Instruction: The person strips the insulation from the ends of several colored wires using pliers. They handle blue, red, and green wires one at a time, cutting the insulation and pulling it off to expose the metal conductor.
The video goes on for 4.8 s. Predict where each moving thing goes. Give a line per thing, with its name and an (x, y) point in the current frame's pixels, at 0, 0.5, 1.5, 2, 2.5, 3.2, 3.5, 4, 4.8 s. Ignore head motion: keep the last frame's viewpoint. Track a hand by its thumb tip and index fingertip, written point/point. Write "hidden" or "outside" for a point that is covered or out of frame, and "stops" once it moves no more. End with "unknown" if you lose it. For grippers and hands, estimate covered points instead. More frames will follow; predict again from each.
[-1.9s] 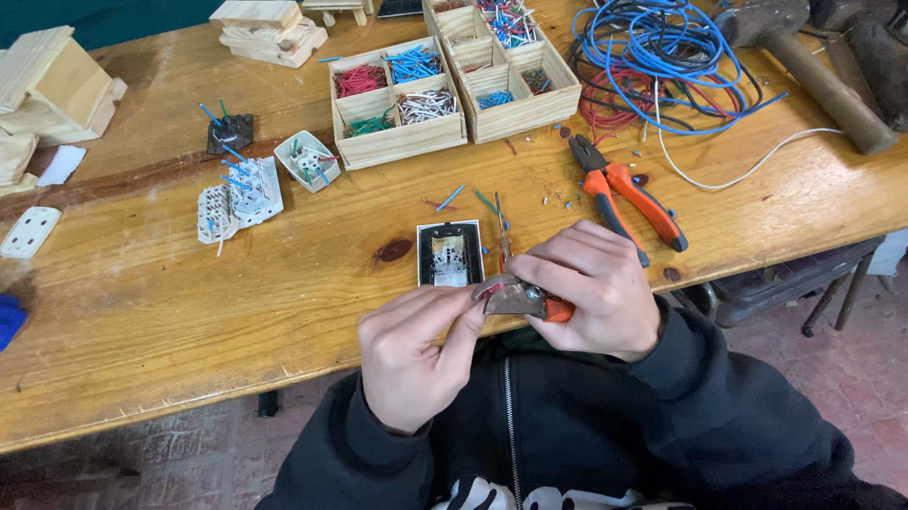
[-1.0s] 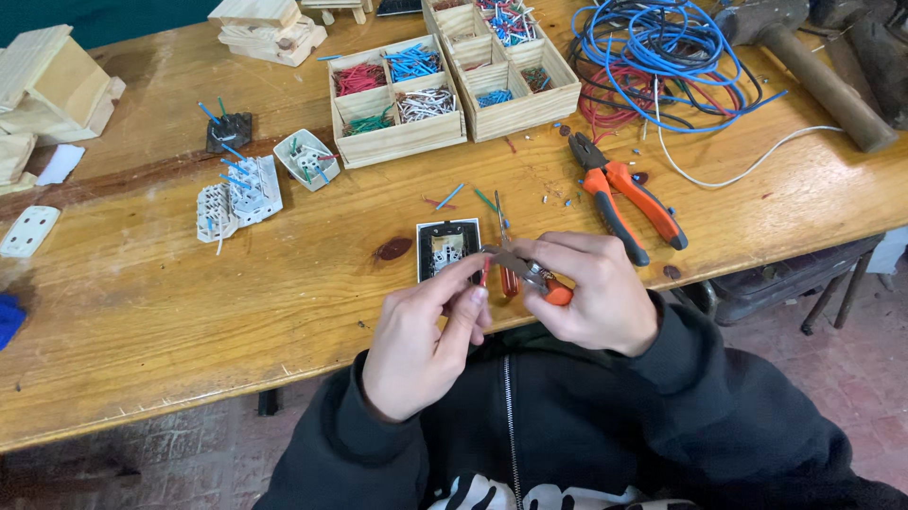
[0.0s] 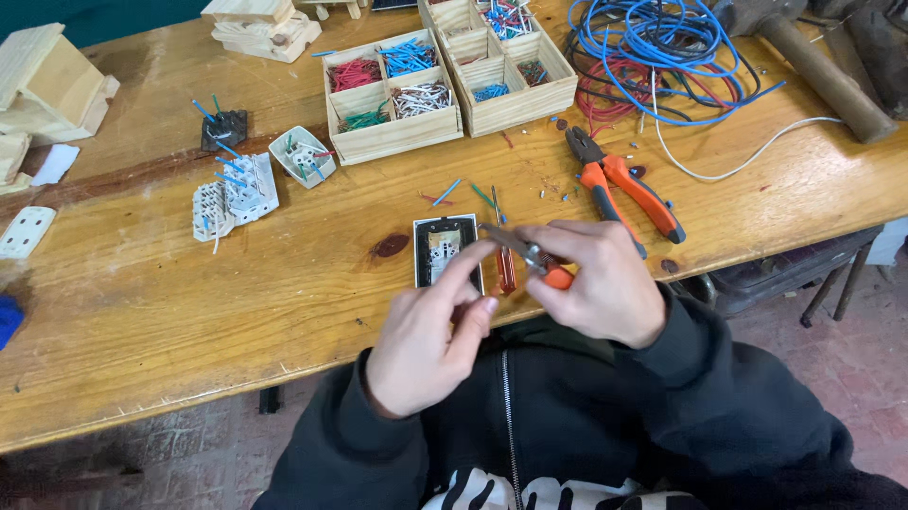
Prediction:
orange-handled cutting shears: (550, 271) hidden hidden hidden (563, 222) (545, 225) stops
orange and grey combination pliers: (616, 186) (616, 186) (616, 186) (616, 186) (616, 186) (613, 183) (617, 182) (620, 193) (562, 231)
red wire: (487, 269) (500, 275) (507, 276) (500, 278) (486, 266) (486, 273) (488, 275) (479, 275) (466, 274)
left hand: (486, 297)/(494, 248) (499, 282)/(511, 288) (508, 285)/(514, 292) (503, 283)/(512, 290) (490, 274)/(492, 265) (487, 270)/(496, 266) (489, 275)/(498, 269) (478, 276)/(491, 272) (463, 274)/(479, 270)
right hand: (528, 275)/(506, 245) (588, 229)/(572, 232) (608, 262)/(594, 255) (571, 250)/(551, 239) (532, 229)/(543, 199) (574, 203)/(601, 174) (598, 204)/(627, 167) (608, 207)/(599, 168) (562, 248)/(537, 206)

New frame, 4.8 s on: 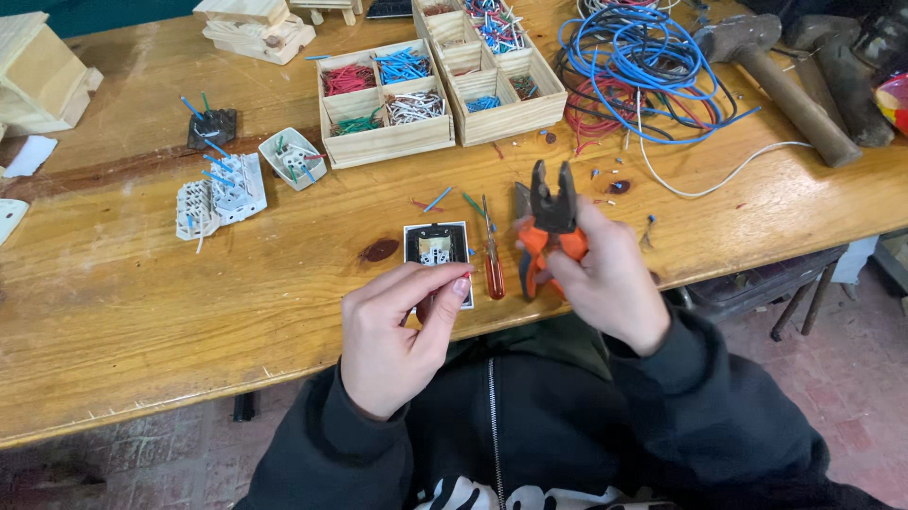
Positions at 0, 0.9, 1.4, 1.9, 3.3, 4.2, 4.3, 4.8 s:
orange and grey combination pliers: (556, 238) (565, 267) (555, 238) (554, 241) (568, 233) (563, 235) (563, 238) (557, 241)
red wire: (463, 278) (460, 283) (460, 281) (458, 278) (392, 253) (380, 266) (380, 266) (385, 288)
left hand: (459, 277)/(475, 273) (456, 284)/(469, 275) (460, 288)/(467, 281) (455, 278)/(459, 269) (443, 259)/(447, 258) (443, 259)/(440, 255) (442, 260)/(440, 254) (444, 263)/(445, 261)
right hand: (554, 256)/(531, 214) (533, 252)/(524, 230) (530, 216)/(520, 205) (546, 220)/(514, 210) (570, 209)/(535, 202) (574, 243)/(529, 204) (570, 242)/(528, 208) (566, 246)/(521, 215)

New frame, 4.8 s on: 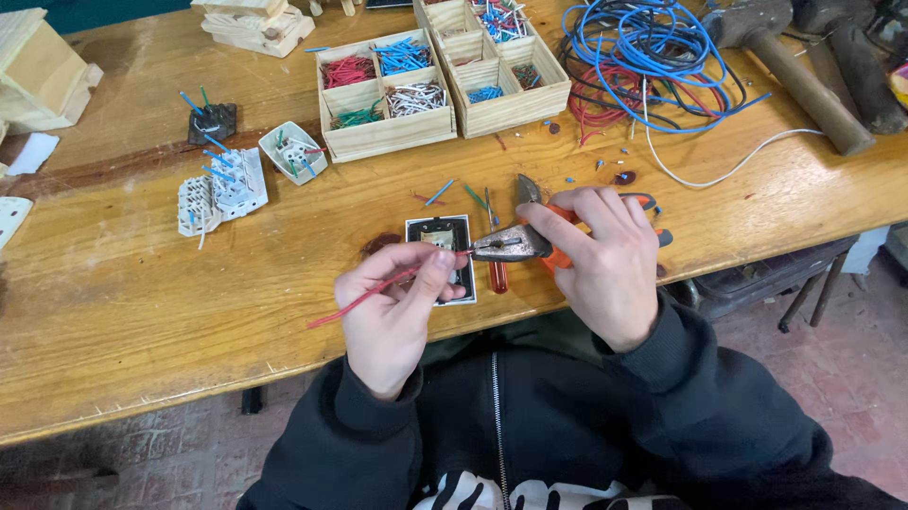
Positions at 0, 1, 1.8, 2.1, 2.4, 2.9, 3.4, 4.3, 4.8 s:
red wire: (386, 285) (359, 284) (374, 272) (377, 266) (372, 269) (376, 278) (378, 276) (384, 279) (388, 277)
left hand: (446, 259)/(447, 257) (437, 264)/(422, 231) (456, 266)/(444, 248) (459, 265)/(442, 248) (455, 263)/(437, 250) (454, 269)/(434, 237) (459, 268)/(436, 227) (463, 266)/(433, 223) (467, 271)/(432, 217)
right hand: (570, 240)/(524, 209) (573, 244)/(523, 211) (561, 253)/(518, 213) (563, 254)/(520, 213) (562, 253)/(519, 212) (568, 258)/(521, 220) (573, 256)/(522, 216) (567, 248)/(529, 224) (569, 249)/(532, 227)

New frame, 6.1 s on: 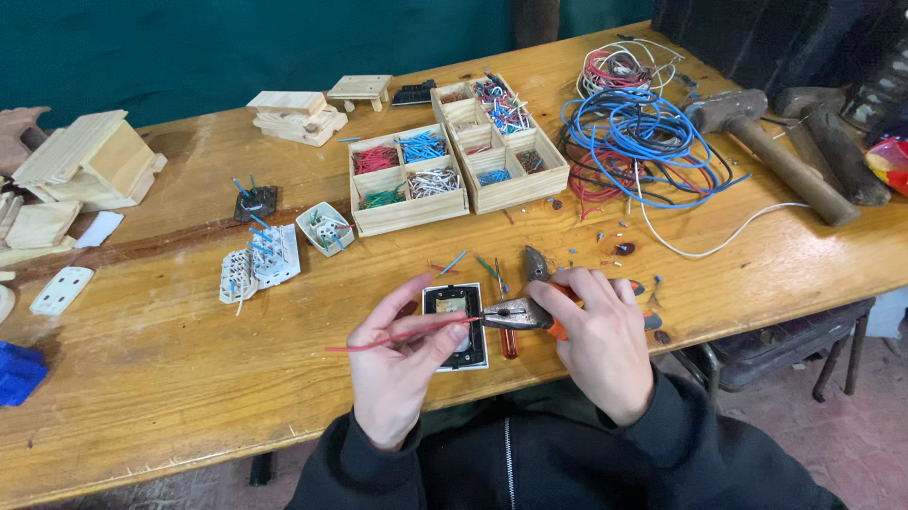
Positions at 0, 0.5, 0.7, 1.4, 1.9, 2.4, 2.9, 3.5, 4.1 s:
red wire: (403, 336) (402, 340) (408, 324) (394, 336) (397, 333) (394, 335) (393, 330) (393, 317) (391, 320)

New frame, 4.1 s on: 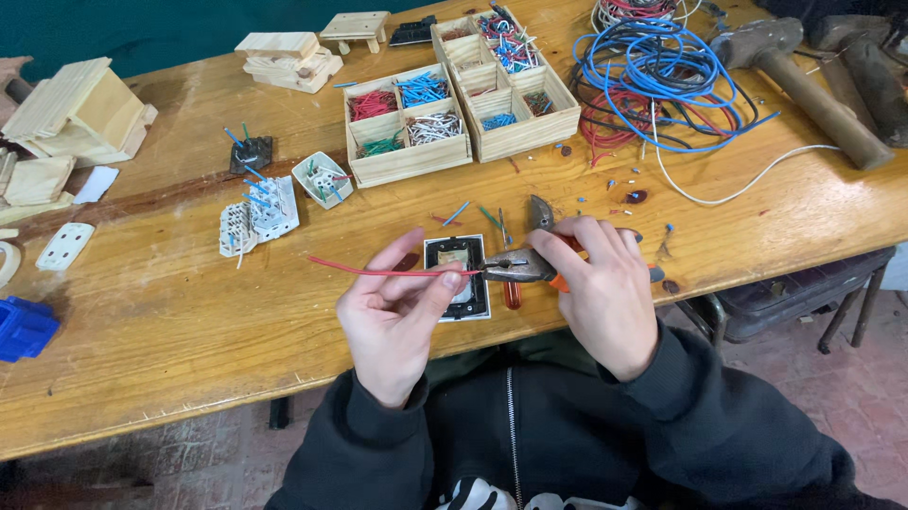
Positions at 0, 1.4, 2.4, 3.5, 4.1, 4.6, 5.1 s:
orange and grey combination pliers: (567, 264) (635, 215) stops
red wire: (392, 272) (402, 279) (443, 298) (494, 259) (537, 232) (554, 239) (654, 174)
left hand: (455, 277)/(421, 232) (462, 271)/(462, 261) (491, 296)/(492, 279) (441, 277)/(442, 269) (492, 280)/(495, 270) (518, 298)/(522, 289) (503, 295)/(503, 281)
right hand: (576, 264)/(532, 244) (590, 212)/(622, 185) (526, 290)/(521, 295) (548, 229)/(543, 235) (527, 255)/(514, 252) (537, 265)/(527, 264) (655, 175)/(650, 172)

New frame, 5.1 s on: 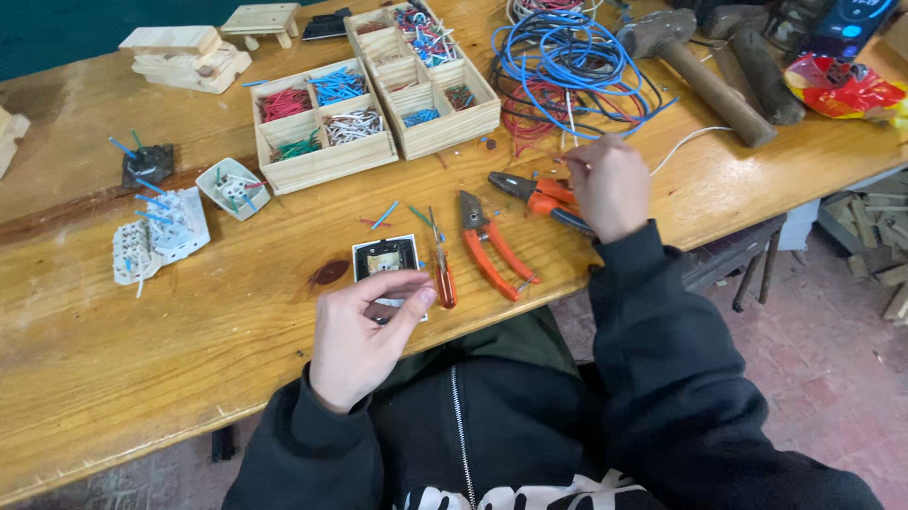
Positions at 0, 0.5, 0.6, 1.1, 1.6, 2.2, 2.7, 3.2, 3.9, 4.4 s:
red wire: (567, 160) (553, 164) (548, 169) (537, 174) stops
short green wire: hidden hidden hidden hidden hidden hidden hidden (305, 123) (331, 263) (332, 264)
left hand: (429, 292)/(428, 278) (426, 289)/(423, 276) (421, 288)/(418, 274) (424, 290)/(423, 275) (421, 288)/(421, 275) (408, 280)/(406, 267) (346, 266)/(346, 255) (336, 250)/(338, 241) (349, 269)/(357, 252) (353, 277)/(364, 270)
right hand: (571, 161)/(567, 158) (572, 173)/(565, 169) (570, 173)/(565, 168) (520, 188)/(513, 183) (460, 227)/(485, 239) (465, 248)/(454, 250) (326, 144)/(320, 127) (322, 111)/(323, 115) (364, 265)/(357, 270) (550, 228)/(571, 207)

